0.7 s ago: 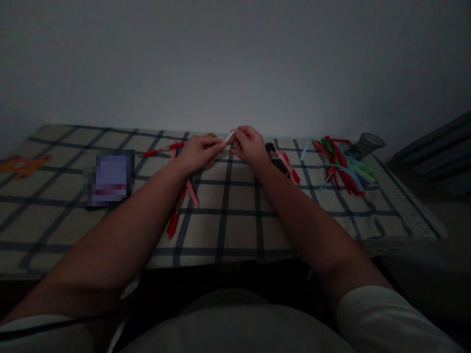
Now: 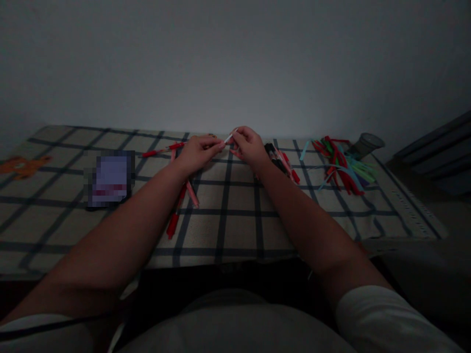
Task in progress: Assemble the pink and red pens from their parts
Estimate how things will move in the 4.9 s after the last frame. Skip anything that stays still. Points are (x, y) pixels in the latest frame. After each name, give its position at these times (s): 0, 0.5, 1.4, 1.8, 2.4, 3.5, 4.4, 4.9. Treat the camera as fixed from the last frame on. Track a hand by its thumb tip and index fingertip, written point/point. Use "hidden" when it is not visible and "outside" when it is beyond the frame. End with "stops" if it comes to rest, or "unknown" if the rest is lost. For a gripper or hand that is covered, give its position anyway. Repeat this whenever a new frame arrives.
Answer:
white pen refill: (228, 138) (221, 136) (220, 137) (221, 139) (220, 141) stops
pink pen barrel: (236, 154) (236, 154) (235, 154) (235, 151) (235, 150) (237, 143) stops
pink pen front section: (219, 146) (214, 142) (211, 142) stops
left hand: (226, 145)/(225, 148) (219, 141)/(218, 140) (215, 143)/(215, 141) (215, 143)/(215, 141) (210, 144)/(213, 141) stops
right hand: (225, 127)/(231, 136) (236, 131)/(232, 137) (230, 159)/(228, 162) (230, 153)/(226, 156) (231, 151)/(225, 152) (232, 145)/(228, 145) stops

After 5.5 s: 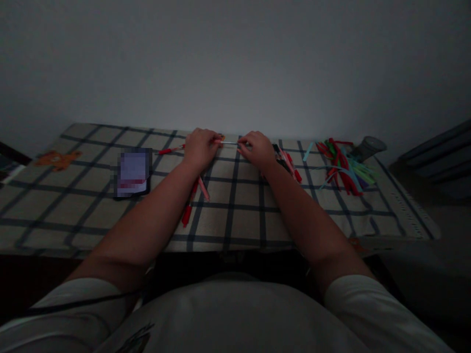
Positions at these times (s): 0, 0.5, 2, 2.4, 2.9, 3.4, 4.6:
pink pen barrel: (245, 144) (244, 144) (244, 144) (249, 135) (247, 132) stops
right hand: (240, 145)/(236, 146) (239, 145)/(235, 146) (240, 143)/(239, 147) (246, 134)/(248, 136) (244, 130)/(249, 134) stops

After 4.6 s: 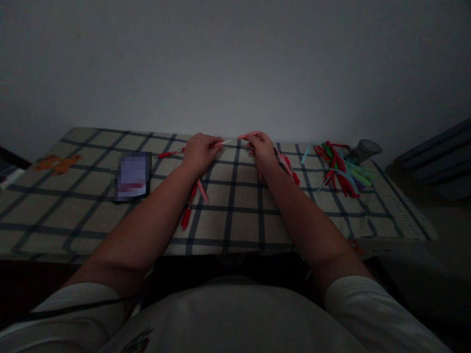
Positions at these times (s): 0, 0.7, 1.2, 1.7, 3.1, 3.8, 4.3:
pink pen barrel: (247, 135) (237, 141) (237, 142) (236, 148) (237, 147) (236, 141) (238, 146)
pink pen front section: (218, 144) (223, 148) (224, 149) (225, 151) (226, 151) (224, 147) (226, 151)
left hand: (220, 146)/(222, 142) (224, 149)/(226, 147) (229, 148)/(229, 148) (229, 151)/(230, 150) (228, 151)/(230, 151) (227, 148)/(228, 146) (229, 151)/(229, 151)
right hand: (243, 133)/(249, 137) (234, 140)/(240, 142) (233, 141)/(238, 143) (230, 135)/(237, 151) (235, 132)/(243, 150) (236, 133)/(240, 141) (241, 139)/(243, 150)

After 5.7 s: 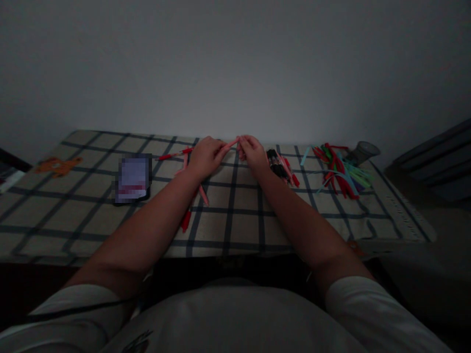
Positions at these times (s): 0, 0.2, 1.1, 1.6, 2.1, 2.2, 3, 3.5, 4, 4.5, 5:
pink pen barrel: (235, 141) (237, 140) (237, 140) (247, 140) (242, 143) (242, 144) (240, 144) (240, 144) (240, 144) (239, 142) (241, 139)
pink pen front section: (226, 148) (226, 149) (227, 150) (240, 161) (239, 164) (239, 164) (238, 165) (238, 166) (238, 166) (238, 165) (244, 161)
left hand: (229, 148)/(228, 150) (229, 149)/(230, 150) (231, 150)/(230, 151) (236, 175)/(242, 158) (235, 178)/(236, 164) (235, 177)/(234, 166) (236, 178)/(232, 168) (236, 177)/(232, 168) (237, 179)/(233, 168) (235, 179)/(235, 166) (234, 174)/(238, 161)
right hand: (234, 131)/(236, 142) (235, 133)/(232, 135) (229, 137)/(229, 146) (244, 130)/(240, 140) (238, 136)/(235, 144) (238, 137)/(235, 145) (238, 141)/(233, 146) (237, 138)/(233, 146) (237, 138)/(234, 146) (235, 140)/(233, 144) (239, 143)/(242, 131)

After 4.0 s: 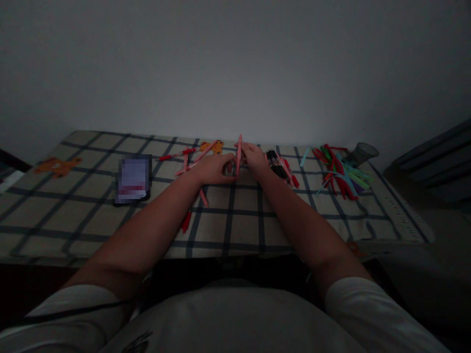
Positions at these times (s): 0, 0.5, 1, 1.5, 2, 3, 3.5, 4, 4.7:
pink pen barrel: (240, 145) (239, 143) (241, 140) (258, 162) stops
pink pen front section: (238, 167) (238, 166) (244, 162) (260, 175) stops
red pen: (188, 215) (188, 215) (188, 215) (188, 215) (188, 215) (188, 215) (188, 215) (191, 211) (210, 170)
pink pen: (202, 194) (202, 194) (202, 194) (202, 194) (202, 194) (202, 194) (202, 194) (203, 191) (215, 184)
left hand: (237, 180)/(233, 169) (235, 180)/(235, 166) (234, 174)/(237, 162) (234, 171)/(238, 161) (234, 170)/(237, 160) (222, 143)/(223, 143) (203, 184)/(190, 183) (199, 196)/(194, 196) (225, 156)/(219, 157)
right hand: (237, 139)/(233, 147) (235, 141)/(232, 145) (239, 144)/(241, 132) (265, 153)/(264, 148) (262, 156)/(261, 154) (242, 156)/(240, 157) (220, 174)/(223, 173) (218, 176)/(222, 175) (220, 174)/(221, 170)

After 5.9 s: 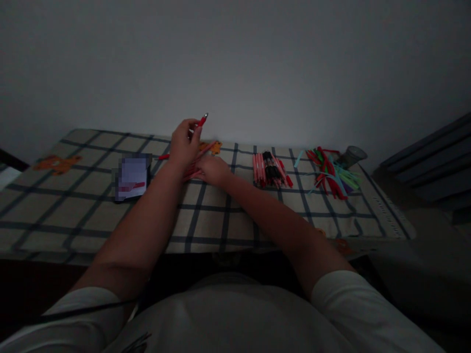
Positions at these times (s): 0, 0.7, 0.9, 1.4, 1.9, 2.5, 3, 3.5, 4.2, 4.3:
red pen: (198, 126) (231, 155) (234, 156) (239, 157) (240, 157) (237, 156) (237, 156) (235, 155) stops
pink pen: (193, 176) (181, 183) stops
left hand: (199, 126)/(200, 124) (232, 158)/(235, 152) (232, 161)/(234, 154) (236, 160)/(237, 163) (236, 159)/(234, 160) (235, 160)/(230, 159) (232, 158)/(228, 157) (230, 155)/(224, 160) (228, 155)/(224, 152) (228, 156)/(224, 153)
right hand: (191, 176)/(190, 167) (233, 137)/(241, 156) (235, 144)/(244, 157) (240, 141)/(248, 155) (240, 139)/(249, 156) (238, 136)/(249, 155) (236, 137)/(244, 155) (235, 139)/(242, 155) stops

